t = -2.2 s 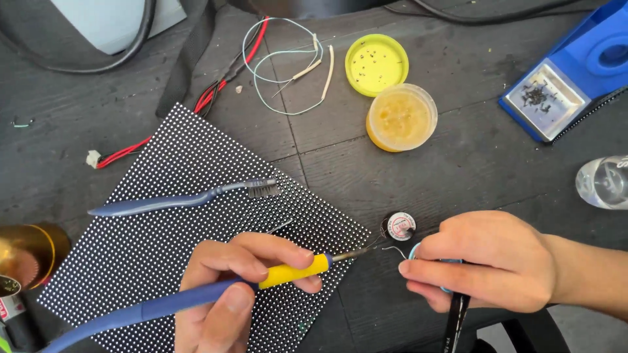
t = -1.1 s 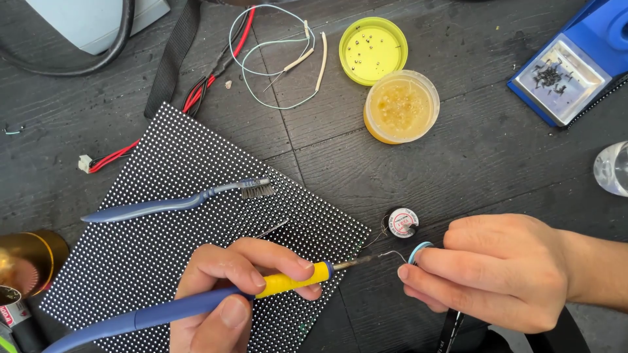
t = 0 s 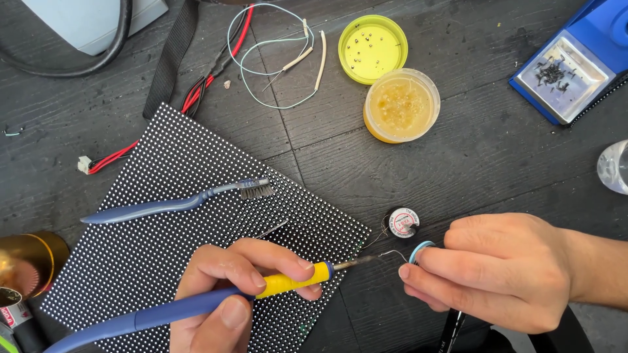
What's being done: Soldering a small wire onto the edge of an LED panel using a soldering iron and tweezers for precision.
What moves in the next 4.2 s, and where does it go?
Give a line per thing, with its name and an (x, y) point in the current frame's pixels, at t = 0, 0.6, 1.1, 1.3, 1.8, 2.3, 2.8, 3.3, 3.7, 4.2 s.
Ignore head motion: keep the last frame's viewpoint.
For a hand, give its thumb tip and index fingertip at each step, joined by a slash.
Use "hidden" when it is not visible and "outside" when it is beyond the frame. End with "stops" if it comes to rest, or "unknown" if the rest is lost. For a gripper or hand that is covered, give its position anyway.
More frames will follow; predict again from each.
blue and yellow soldering iron: (272, 284) (271, 284) (272, 284) (271, 285) (250, 296) (179, 342) (222, 319) (265, 306) (268, 302) (270, 300)
light blue solder spool: (425, 257) (424, 257) (424, 257) (422, 255) (453, 252) (450, 267) (447, 284) (455, 282) stops
black tweezers: (455, 320) (454, 320) (454, 320) (452, 319) (479, 311) (479, 311) (479, 311) (494, 307) (491, 304) (490, 303)
left hand: (238, 302)/(257, 291) (241, 301)/(255, 288) (240, 303)/(255, 288) (239, 302)/(256, 289) (213, 313)/(235, 300) (152, 346)/(180, 326) (190, 336)/(216, 321) (232, 329)/(248, 314) (235, 326)/(252, 309) (237, 324)/(253, 309)
right hand: (415, 284)/(411, 267) (415, 283)/(410, 267) (415, 283)/(411, 267) (415, 288)/(408, 267) (436, 264)/(402, 249) (439, 229)/(431, 215) (395, 291)/(389, 274) (406, 276)/(401, 266) stops

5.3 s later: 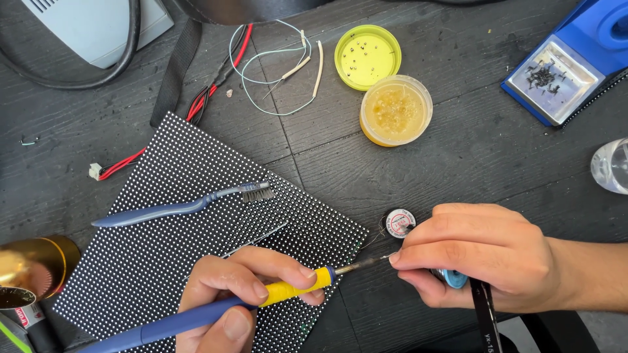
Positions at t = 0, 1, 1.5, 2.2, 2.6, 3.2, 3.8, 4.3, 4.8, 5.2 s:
blue and yellow soldering iron: (273, 292) (273, 296) (277, 293) (278, 305) (294, 298) (296, 292) (296, 289) (299, 288) (303, 287) (302, 283)
light blue solder spool: (449, 277) (454, 175) (440, 167) stops
black tweezers: (482, 296) (445, 194) (472, 208) (432, 238) (396, 211) (377, 209) (374, 214) stops
left hand: (242, 312)/(257, 300) (251, 314)/(260, 311) (261, 320)/(268, 312) (260, 339)/(276, 333) (274, 328)/(315, 308) (284, 318)/(314, 311) (287, 309)/(315, 309) (290, 309)/(317, 308) (294, 307)/(321, 304) (289, 308)/(321, 303)
right hand: (401, 269)/(400, 260) (420, 177)/(419, 167) (448, 213)/(438, 200) (415, 250)/(396, 236) (379, 229)/(366, 218) (359, 230)/(346, 227) (359, 235)/(345, 226) stops

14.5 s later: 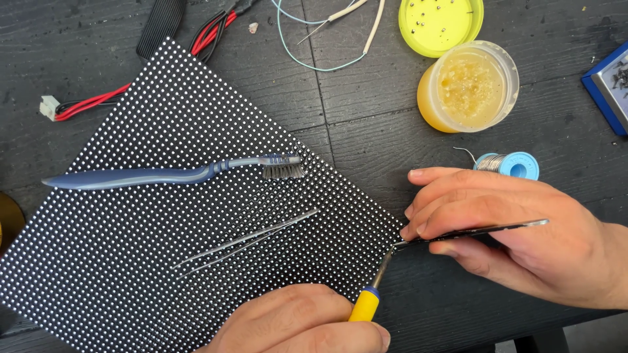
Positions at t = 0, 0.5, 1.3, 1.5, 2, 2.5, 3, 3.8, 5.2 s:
blue and yellow soldering iron: (362, 313) (361, 313) (361, 315) (360, 316) (354, 320) (346, 316) (347, 319) stops
black tweezers: (471, 230) (471, 231) (472, 230) (472, 230) (474, 228) (517, 263) (515, 263) (486, 274) (490, 270)
left hand: outside/(382, 336) outside/(381, 338) outside/(381, 340) outside/(380, 339) outside/(377, 343) (347, 349)/(370, 346) outside/(369, 348) stops
right hand: (444, 252)/(417, 240) (444, 252)/(417, 240) (444, 253)/(417, 239) (441, 251)/(417, 239) (445, 252)/(420, 239) (476, 266)/(447, 255) (471, 272)/(440, 255) (452, 278)/(427, 262) (454, 275)/(429, 260)

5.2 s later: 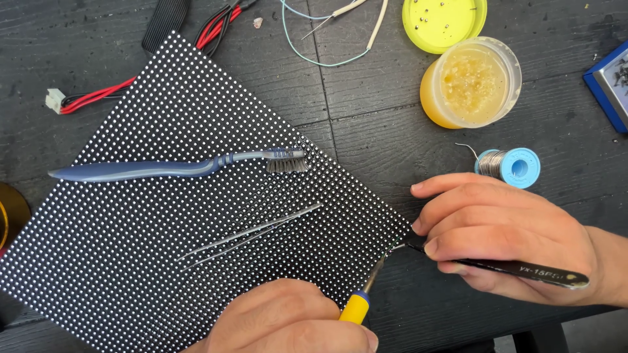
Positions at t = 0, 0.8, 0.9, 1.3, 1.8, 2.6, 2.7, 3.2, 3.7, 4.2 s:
black tweezers: (493, 265) (512, 284) (511, 284) (510, 294) (496, 300) (492, 302) (492, 302) (499, 295) (510, 251) (495, 252)
left hand: outside/(372, 342) (350, 348)/(371, 341) (351, 349)/(371, 340) outside/(369, 341) outside/(370, 342) outside/(367, 340) outside/(366, 341) outside/(367, 344) (349, 345)/(370, 344) (348, 341)/(371, 343)
right hand: (456, 270)/(432, 255) (451, 263)/(438, 254) (463, 269)/(439, 258) (473, 282)/(440, 270) (466, 287)/(433, 277) (461, 292)/(428, 277) (456, 290)/(427, 277) (465, 280)/(432, 272) (477, 264)/(452, 247) (451, 269)/(439, 242)

